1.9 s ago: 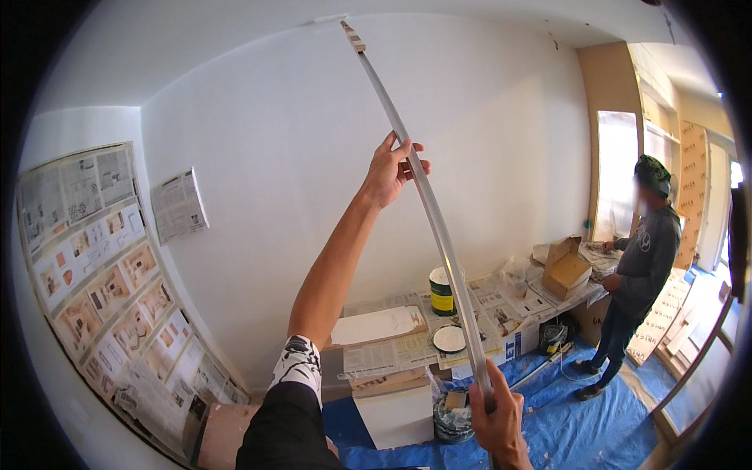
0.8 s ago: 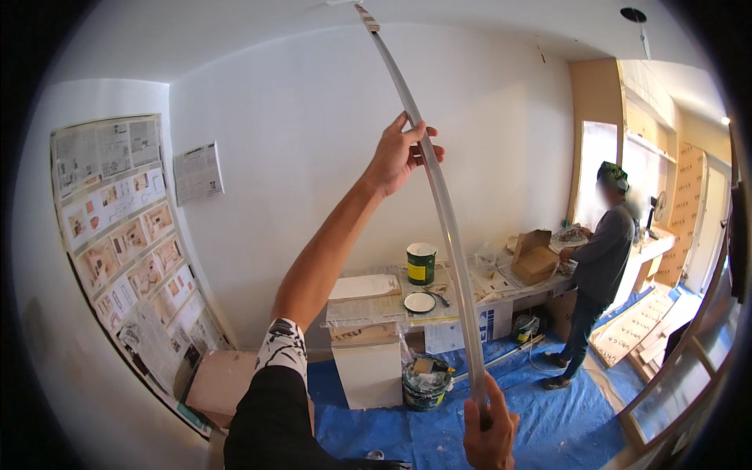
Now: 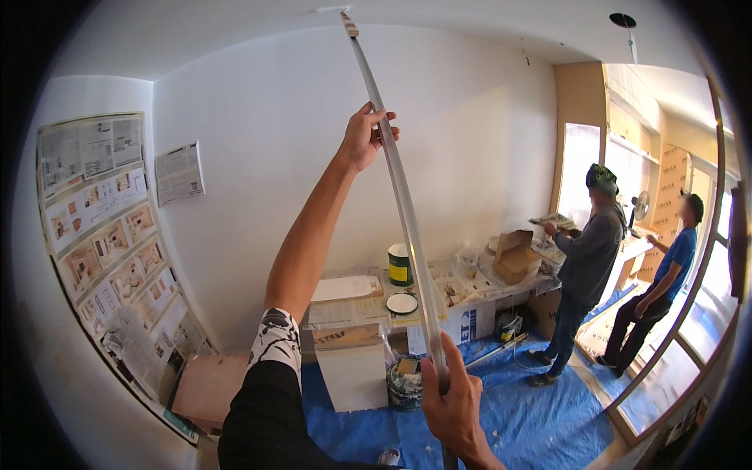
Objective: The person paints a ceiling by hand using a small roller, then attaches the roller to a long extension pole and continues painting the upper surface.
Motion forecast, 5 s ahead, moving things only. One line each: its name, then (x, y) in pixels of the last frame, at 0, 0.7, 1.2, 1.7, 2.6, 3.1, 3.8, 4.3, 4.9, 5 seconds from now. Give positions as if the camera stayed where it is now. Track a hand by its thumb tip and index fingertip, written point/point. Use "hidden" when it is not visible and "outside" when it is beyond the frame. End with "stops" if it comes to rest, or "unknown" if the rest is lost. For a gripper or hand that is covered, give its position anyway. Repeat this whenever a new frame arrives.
paint roller on long metal extension pole: (397, 176) (389, 167) (410, 176) (414, 168) (495, 181) (530, 198) (455, 160) (434, 154) (503, 174) (524, 180)
left hand: (383, 110)/(387, 110) (380, 124)/(383, 123) (403, 138)/(407, 135) (405, 131)/(408, 129) (474, 122)/(475, 124) (502, 124)/(501, 126) (431, 110)/(435, 110) (419, 110)/(419, 113) (475, 105)/(476, 110) (492, 102)/(493, 107)
right hand: (427, 366)/(444, 333) (412, 294)/(424, 274) (436, 310)/(448, 291) (440, 287)/(448, 272) (523, 373)/(533, 347) (550, 416)/(560, 388) (485, 315)/(495, 290) (460, 274)/(469, 257) (534, 377)/(545, 349) (548, 400)/(563, 367)

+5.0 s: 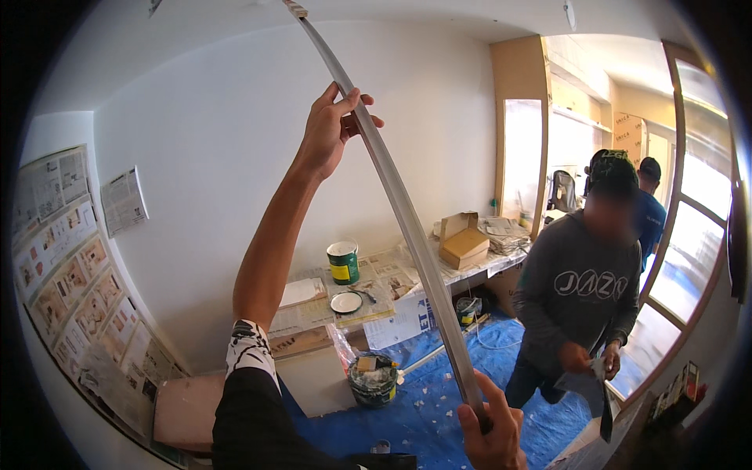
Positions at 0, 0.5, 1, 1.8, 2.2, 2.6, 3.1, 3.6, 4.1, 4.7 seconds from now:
paint roller on long metal extension pole: (385, 164) (340, 202) (319, 151) (305, 171) (310, 163) (302, 162) (253, 198) (270, 168) (282, 163) (270, 169)
left hand: (360, 86)/(366, 91) (292, 119)/(304, 109) (311, 110)/(315, 109) (300, 129)/(302, 130) (303, 122)/(306, 123) (296, 114)/(300, 117) (257, 116)/(268, 122) (272, 118)/(279, 119) (280, 122)/(286, 122) (272, 114)/(279, 118)
right hand: (460, 407)/(475, 371) (408, 393)/(416, 355) (355, 284)/(365, 262) (346, 307)/(356, 285) (346, 282)/(355, 261) (351, 333)/(363, 309) (328, 456)/(342, 426) (306, 337)/(322, 313) (308, 295)/(323, 275) (326, 392)/(339, 357)

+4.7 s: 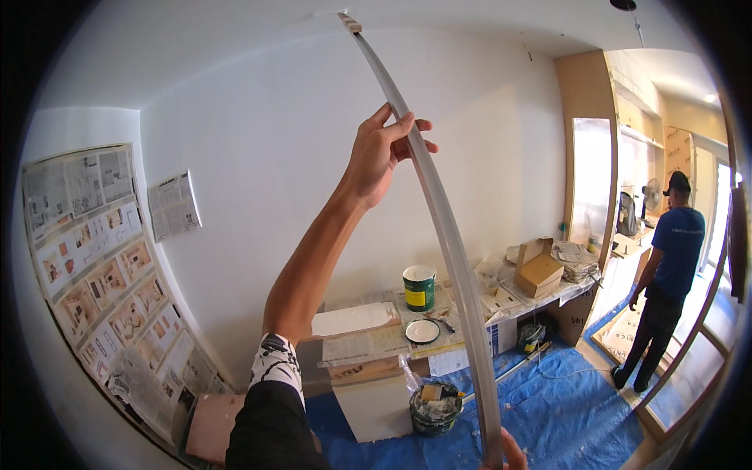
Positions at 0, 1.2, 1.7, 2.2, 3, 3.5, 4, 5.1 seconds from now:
paint roller on long metal extension pole: (435, 192) (450, 277) (421, 269) (383, 245) (344, 244) (317, 218) (309, 210) (245, 298)
right hand: (481, 468)/(503, 430) (442, 367)/(462, 344) (419, 337)/(439, 319) (411, 359)/(428, 334) (377, 409)/(387, 390) (347, 369)/(355, 349) (341, 369)/(351, 350) outside

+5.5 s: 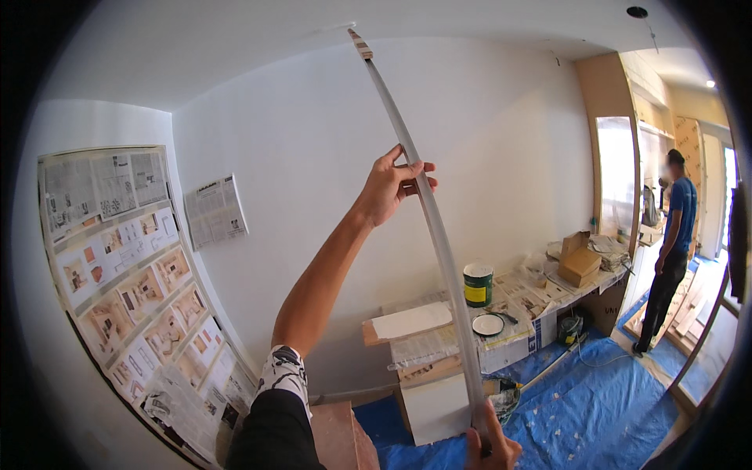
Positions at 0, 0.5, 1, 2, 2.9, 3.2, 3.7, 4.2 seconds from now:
paint roller on long metal extension pole: (435, 226) (412, 199) (457, 224) (444, 233) (461, 218) (482, 196) (484, 189) (532, 212)
left hand: (421, 160)/(425, 156) (403, 157)/(406, 152) (440, 165)/(444, 159) (425, 173)/(430, 165) (452, 184)/(450, 177) (468, 165)/(467, 162) (470, 152)/(470, 149) (518, 157)/(512, 148)
right hand: (475, 431)/(490, 403) (446, 350)/(455, 326) (496, 431)/(511, 405) (482, 435)/(497, 407) (502, 364)/(506, 343) (531, 334)/(534, 313) (528, 328)/(533, 306) (566, 408)/(573, 383)

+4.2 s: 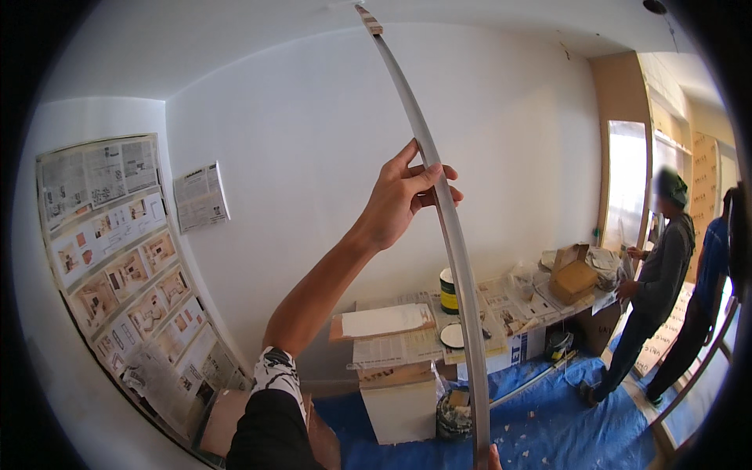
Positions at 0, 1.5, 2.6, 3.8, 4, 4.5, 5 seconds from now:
paint roller on long metal extension pole: (454, 239) (412, 195) (472, 189) (632, 271) (607, 244) (506, 187) (488, 180)
left hand: (438, 161)/(443, 148) (402, 140)/(407, 138) (459, 145)/(461, 142) (604, 159)/(596, 157) (573, 144)/(568, 142) (480, 127)/(481, 126) (471, 126)/(472, 125)
right hand: outside/(490, 448) (438, 372)/(450, 342) (503, 355)/(513, 328) outside/(619, 467) outside/(609, 447) (540, 377)/(548, 348) (531, 352)/(543, 321)

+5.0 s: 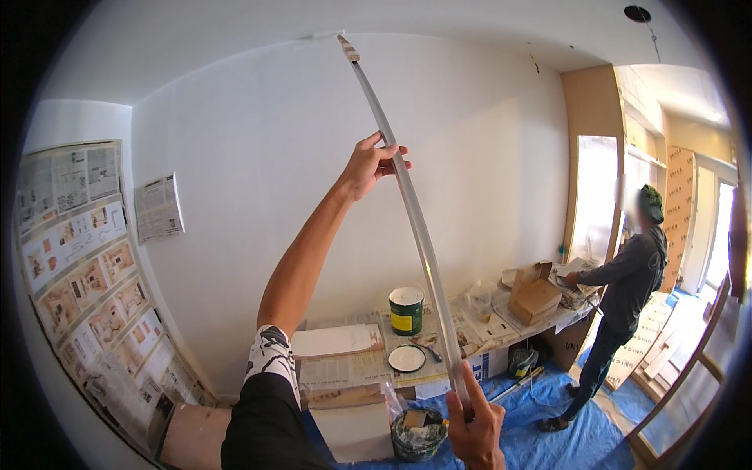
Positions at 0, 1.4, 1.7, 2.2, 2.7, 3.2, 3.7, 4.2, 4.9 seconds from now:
paint roller on long metal extension pole: (412, 206) (547, 383) (541, 337) (459, 224) (444, 205) (499, 237) (575, 310) (535, 294) (430, 201)
left hand: (405, 144)/(409, 142) (547, 240)/(538, 221) (522, 201)/(517, 190) (440, 146)/(441, 145) (429, 149)/(431, 147) (472, 151)/(474, 151) (544, 161)/(539, 162) (503, 162)/(503, 159) (417, 144)/(421, 142)
right hand: (456, 399)/(473, 366) outside outside (487, 449)/(505, 417) (473, 377)/(486, 348) (512, 469)/(529, 441) outside outside (460, 392)/(476, 360)

